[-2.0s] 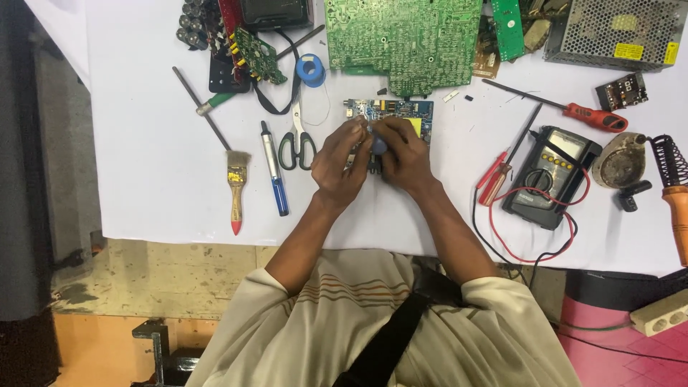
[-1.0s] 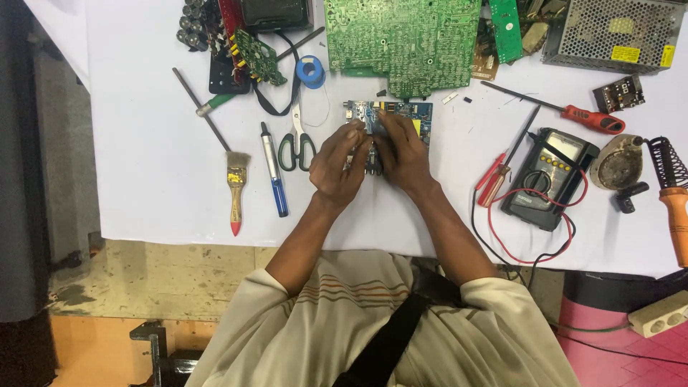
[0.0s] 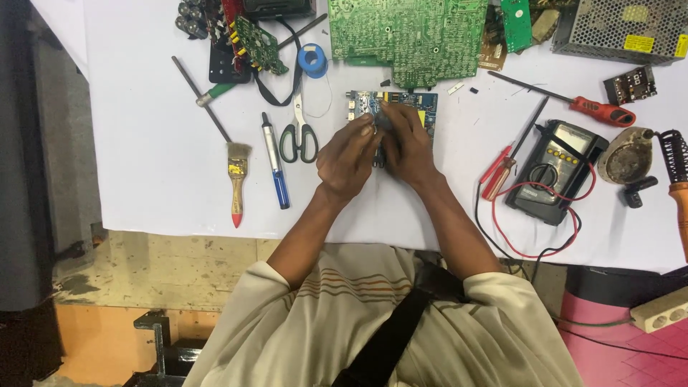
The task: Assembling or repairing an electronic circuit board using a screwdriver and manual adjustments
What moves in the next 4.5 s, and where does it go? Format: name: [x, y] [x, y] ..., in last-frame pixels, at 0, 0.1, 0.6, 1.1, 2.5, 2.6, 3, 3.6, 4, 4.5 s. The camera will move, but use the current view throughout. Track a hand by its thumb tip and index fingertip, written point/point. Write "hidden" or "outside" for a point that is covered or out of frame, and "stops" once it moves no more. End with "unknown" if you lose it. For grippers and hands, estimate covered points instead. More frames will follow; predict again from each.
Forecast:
blue-handled screwdriver: [382, 121] [382, 121] [385, 123] [394, 105] [389, 100] stops
left hand: [376, 132]/[371, 130] [372, 131]/[364, 126] [359, 131]/[348, 121] [354, 130]/[342, 119] [361, 124]/[350, 120] [364, 122]/[351, 118] [367, 121]/[355, 117] [370, 117]/[357, 112] [370, 115]/[362, 109] [373, 111]/[365, 104]
right hand: [382, 126]/[381, 102] [382, 128]/[380, 103] [386, 126]/[384, 103] [392, 114]/[400, 81] [389, 106]/[393, 78] [390, 106]/[391, 79] [392, 107]/[394, 78] [394, 105]/[397, 79] [394, 107]/[391, 74] [391, 104]/[390, 75]

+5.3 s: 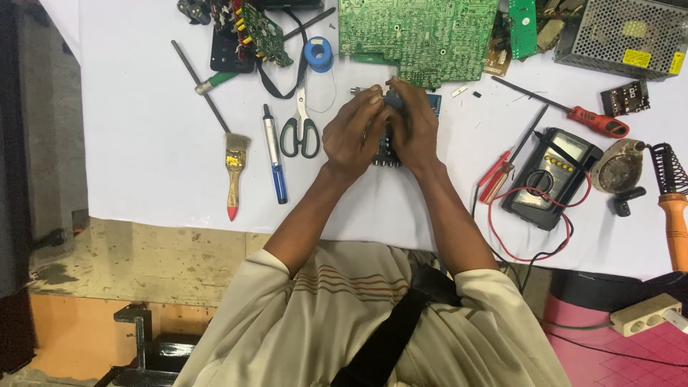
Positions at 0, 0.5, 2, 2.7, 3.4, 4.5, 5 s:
left hand: [384, 108]/[379, 98] [380, 110]/[374, 100] [374, 110]/[368, 98] [370, 110]/[363, 99] [372, 108]/[367, 98] [374, 110]/[367, 98] [376, 113]/[369, 104]
right hand: [390, 106]/[394, 79] [386, 109]/[394, 77] [389, 111]/[391, 86] [386, 114]/[385, 87] [390, 110]/[391, 83] [386, 112]/[387, 82] [386, 117]/[386, 94]

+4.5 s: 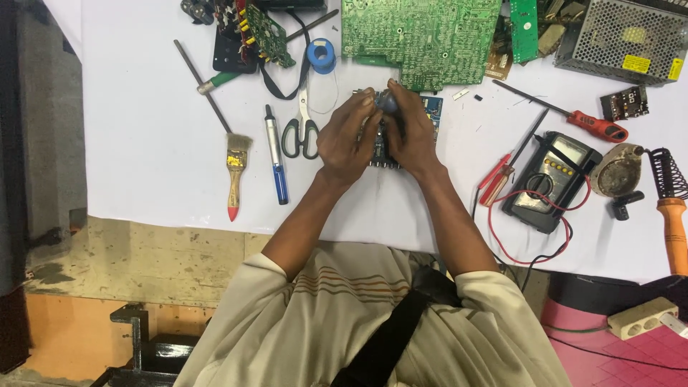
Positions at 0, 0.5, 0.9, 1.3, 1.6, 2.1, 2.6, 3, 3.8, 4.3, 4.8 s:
blue-handled screwdriver: [386, 103] [387, 108] [387, 103] [386, 104] [391, 106] [391, 106] [393, 106] [397, 103] [395, 106] [397, 118] [396, 116]
left hand: [377, 112]/[371, 100] [379, 114]/[372, 106] [380, 112]/[374, 101] [383, 115]/[377, 105] [383, 117]/[378, 108] [386, 117]/[380, 109] [385, 116]/[380, 107] [387, 116]/[381, 107] [385, 120]/[379, 109] [383, 129]/[378, 123] [384, 133]/[378, 127]
right hand: [388, 114]/[390, 84] [388, 119]/[389, 96] [386, 114]/[389, 83] [389, 115]/[386, 92] [393, 110]/[392, 88] [390, 110]/[392, 87] [389, 113]/[393, 87] [393, 112]/[400, 82] [392, 115]/[399, 85] [397, 124]/[401, 99] [395, 123]/[403, 101]

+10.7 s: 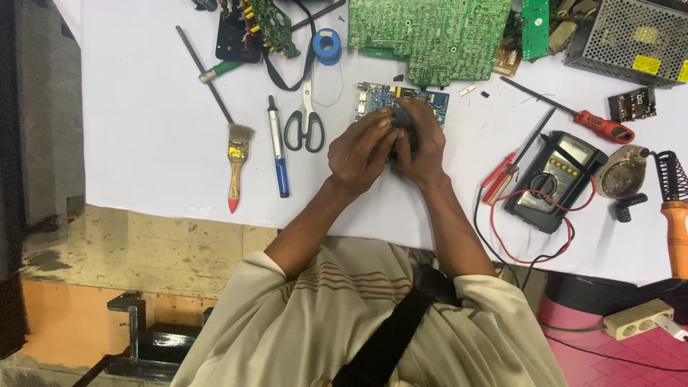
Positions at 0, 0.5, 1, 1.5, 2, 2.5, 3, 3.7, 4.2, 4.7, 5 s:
left hand: [392, 130]/[388, 122] [391, 129]/[386, 123] [386, 125]/[379, 119] [385, 127]/[378, 120] stops

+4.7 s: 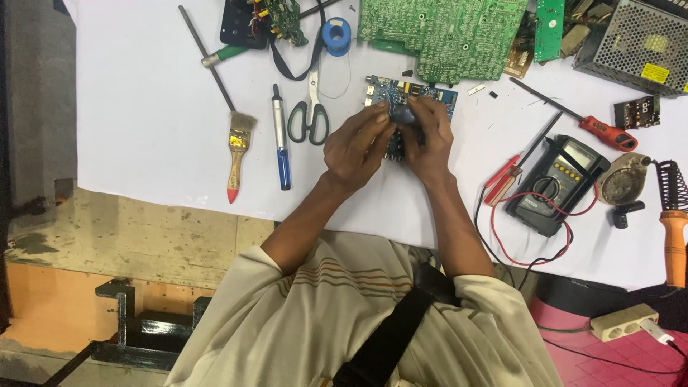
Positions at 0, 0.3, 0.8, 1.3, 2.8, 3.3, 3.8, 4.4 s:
blue-handled screwdriver: [402, 114] [405, 114] [452, 114] [433, 118] [427, 116] [432, 120] stops
left hand: [392, 124]/[387, 117] [391, 124]/[385, 115] [394, 133]/[386, 124] [403, 135]/[400, 129] [413, 135]/[409, 128] [414, 139]/[411, 135] [410, 136]/[404, 133] [417, 134]/[412, 133]
right hand: [405, 119]/[410, 99] [402, 120]/[410, 100] [442, 121]/[466, 99] [427, 122]/[447, 102] [424, 123]/[439, 101] [424, 125]/[439, 103] [431, 126]/[446, 101] [432, 121]/[447, 101]

